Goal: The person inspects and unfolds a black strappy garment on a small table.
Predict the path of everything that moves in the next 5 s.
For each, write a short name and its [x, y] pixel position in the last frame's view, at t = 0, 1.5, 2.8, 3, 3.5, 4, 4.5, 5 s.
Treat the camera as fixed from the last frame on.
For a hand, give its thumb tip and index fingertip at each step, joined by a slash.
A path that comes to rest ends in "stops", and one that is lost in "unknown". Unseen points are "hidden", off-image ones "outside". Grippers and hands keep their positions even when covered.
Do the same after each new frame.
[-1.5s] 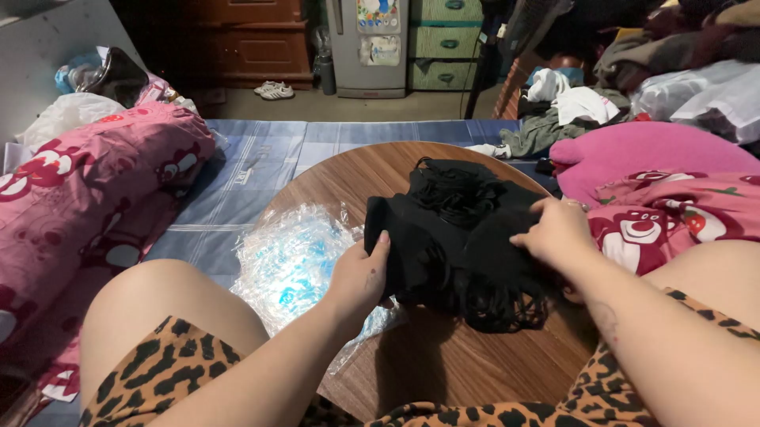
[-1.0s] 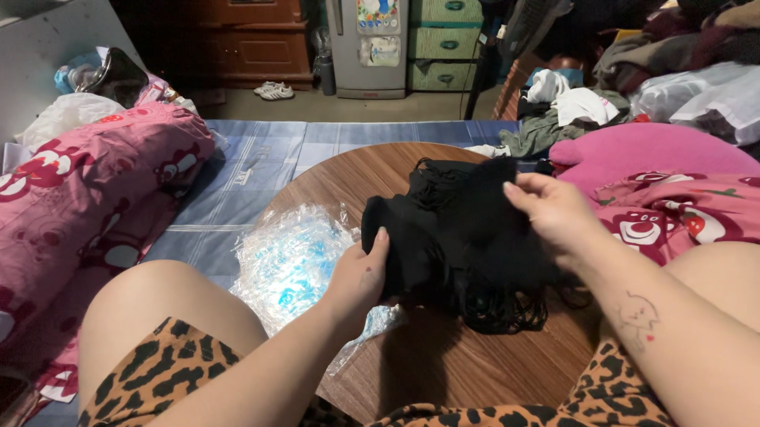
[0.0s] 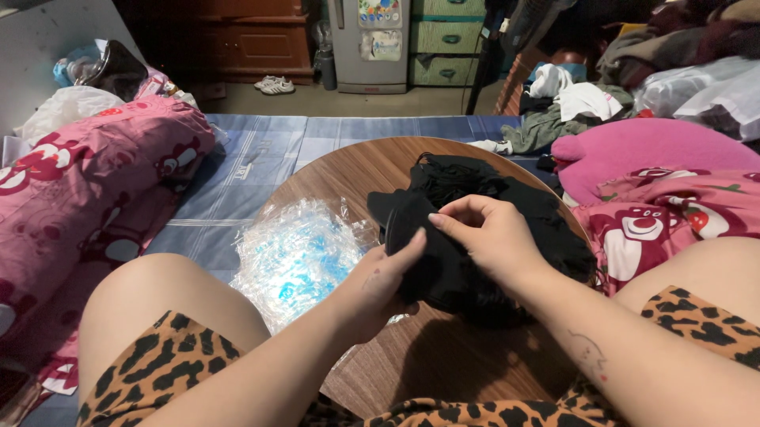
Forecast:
stack of black fabric masks: [430, 255] [434, 269] [405, 240] [402, 239] [403, 241] [402, 240] [417, 247] [417, 248]
black fabric mask with loops: hidden hidden [506, 245] [506, 245] [509, 246] [501, 227] [496, 208] [488, 216]
left hand: [428, 230]/[436, 257] [426, 249]/[427, 285] [387, 222]/[399, 259] [385, 219]/[398, 259] [388, 220]/[399, 259] [387, 220]/[400, 259] [411, 241]/[406, 253] [411, 242]/[408, 248]
right hand: [433, 220]/[436, 213] [433, 224]/[419, 210] [507, 258]/[537, 233] [501, 262]/[540, 226] [504, 258]/[555, 223] [499, 215]/[519, 204] [513, 176]/[511, 174] [496, 187]/[497, 181]

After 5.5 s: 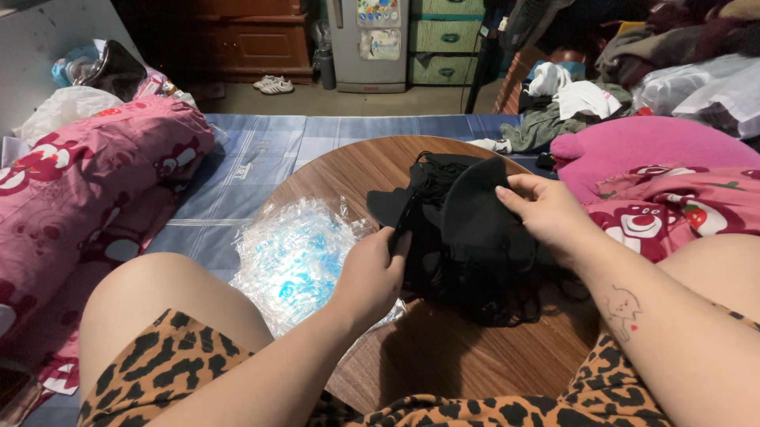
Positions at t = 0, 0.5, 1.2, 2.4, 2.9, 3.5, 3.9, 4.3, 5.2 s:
stack of black fabric masks: [416, 244] [405, 241] [407, 246] [435, 267] [431, 255] [422, 246] [430, 262] [432, 266] [435, 256]
black fabric mask with loops: [483, 217] [460, 232] [434, 246] hidden hidden hidden hidden hidden hidden
left hand: [408, 240]/[404, 247] [404, 217]/[419, 249] [378, 209]/[418, 243] [443, 247]/[438, 278] [421, 226]/[425, 265] [398, 214]/[412, 253] [425, 243]/[421, 276] [428, 247]/[422, 277] [421, 233]/[420, 265]
right hand: [492, 190]/[489, 183] [467, 202]/[469, 189] [424, 223]/[423, 206] [425, 226]/[409, 211] [429, 246]/[426, 203] [439, 232]/[436, 198] [411, 225]/[401, 203] [419, 222]/[406, 213] [445, 250]/[439, 225]

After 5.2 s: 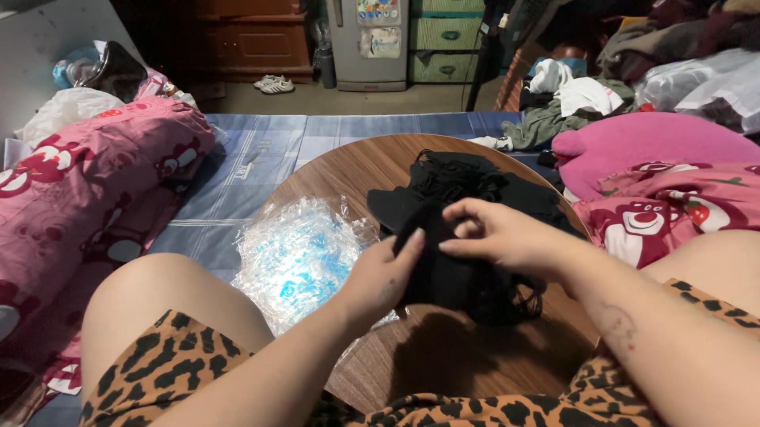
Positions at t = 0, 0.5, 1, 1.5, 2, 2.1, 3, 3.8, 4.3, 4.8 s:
stack of black fabric masks: [436, 255] [407, 233] [398, 232] [397, 234] [398, 236] [397, 235] [401, 233] [410, 242] [434, 249] [434, 263]
black fabric mask with loops: hidden hidden [506, 240] [506, 240] [507, 242] [506, 242] [489, 214] [434, 243] [438, 250] hidden
left hand: [421, 232]/[420, 264] [383, 209]/[395, 247] [379, 209]/[390, 244] [379, 211]/[390, 246] [381, 216]/[390, 247] [379, 213]/[392, 246] [382, 211]/[397, 243] [391, 206]/[422, 241] [436, 233]/[432, 263] [443, 251]/[427, 273]
right hand: [446, 248]/[439, 224] [483, 239]/[488, 221] [494, 256]/[534, 224] [494, 256]/[539, 212] [500, 246]/[536, 215] [502, 245]/[534, 216] [483, 177]/[483, 169] [435, 212]/[437, 208] [431, 205]/[431, 191] [424, 219]/[414, 204]

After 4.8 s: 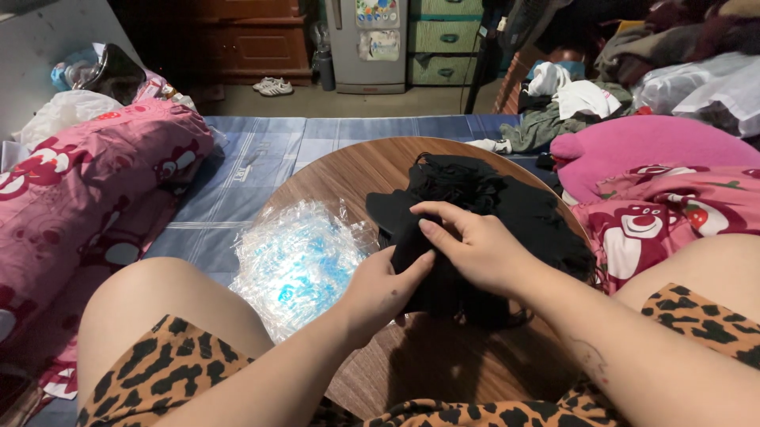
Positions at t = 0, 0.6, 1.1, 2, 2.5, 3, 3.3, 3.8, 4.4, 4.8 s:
stack of black fabric masks: [432, 267] [431, 255] [410, 235] [396, 233] [396, 234] [399, 236] [400, 236] [401, 238] [401, 244] [402, 244]
black fabric mask with loops: hidden hidden hidden [507, 243] [506, 243] [496, 240] [499, 232] [491, 215] [439, 253] [435, 252]
left hand: [441, 255]/[425, 277] [418, 233]/[414, 265] [392, 217]/[398, 250] [383, 216]/[391, 248] [387, 216]/[393, 249] [390, 218]/[395, 252] [390, 220]/[395, 253] [394, 221]/[401, 254] [406, 220]/[428, 263] [379, 218]/[424, 254]
right hand: [423, 223]/[412, 208] [433, 249]/[430, 197] [458, 252]/[457, 231] [497, 258]/[529, 226] [501, 256]/[539, 221] [499, 222]/[518, 221] [510, 202]/[518, 205] [510, 171]/[516, 177] [432, 222]/[433, 213] [432, 221]/[433, 212]

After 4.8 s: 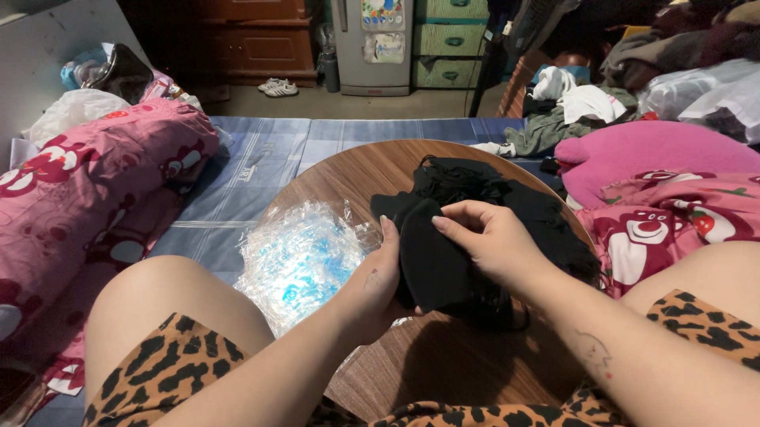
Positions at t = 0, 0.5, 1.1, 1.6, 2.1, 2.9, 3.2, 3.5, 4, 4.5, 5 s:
stack of black fabric masks: [406, 246] [416, 251] [433, 264] [435, 273] [437, 272] [410, 234] [398, 230] [379, 227] stops
left hand: [385, 219]/[428, 255] [402, 215]/[435, 256] [439, 237]/[436, 267] [448, 265]/[432, 291] [444, 253]/[434, 290] [390, 202]/[400, 248] [374, 199]/[389, 241] [357, 199]/[376, 236] [350, 201]/[369, 232] stops
right hand: [436, 223]/[437, 214] [433, 220]/[437, 215] [425, 226]/[428, 208] [431, 246]/[411, 223] [435, 249]/[414, 218] [464, 243]/[459, 212] [456, 240]/[461, 220] [477, 241]/[484, 223] [460, 268]/[462, 244] [461, 260]/[461, 241] [454, 253]/[454, 240]

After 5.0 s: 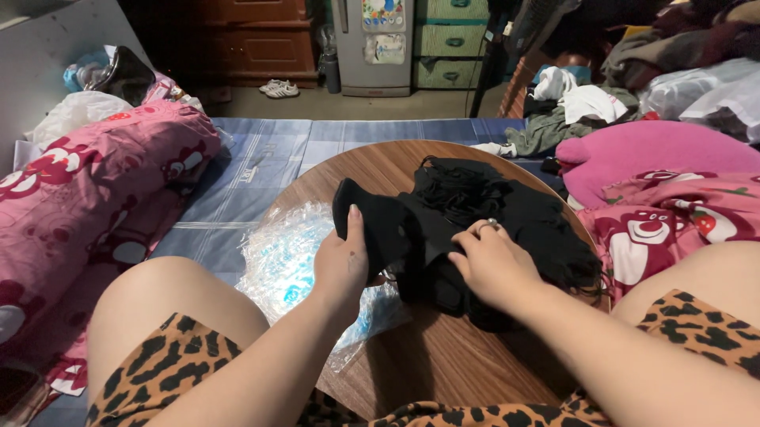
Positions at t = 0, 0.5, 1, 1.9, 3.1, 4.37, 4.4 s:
stack of black fabric masks: [376, 230] [376, 230] [356, 216] [357, 221] [413, 251] [437, 271] [437, 272]
black fabric mask with loops: [457, 243] [453, 241] [444, 230] [489, 236] [441, 252] hidden hidden
left hand: [354, 206]/[370, 234] [354, 206]/[371, 235] [332, 193]/[356, 221] [336, 198]/[354, 226] [381, 206]/[430, 237] [445, 259]/[434, 287] [445, 257]/[434, 287]
right hand: [455, 255]/[455, 242] [443, 257]/[457, 245] [467, 226]/[459, 215] [493, 214]/[503, 187] [438, 220]/[443, 202] [425, 238]/[412, 217] [425, 239]/[412, 218]

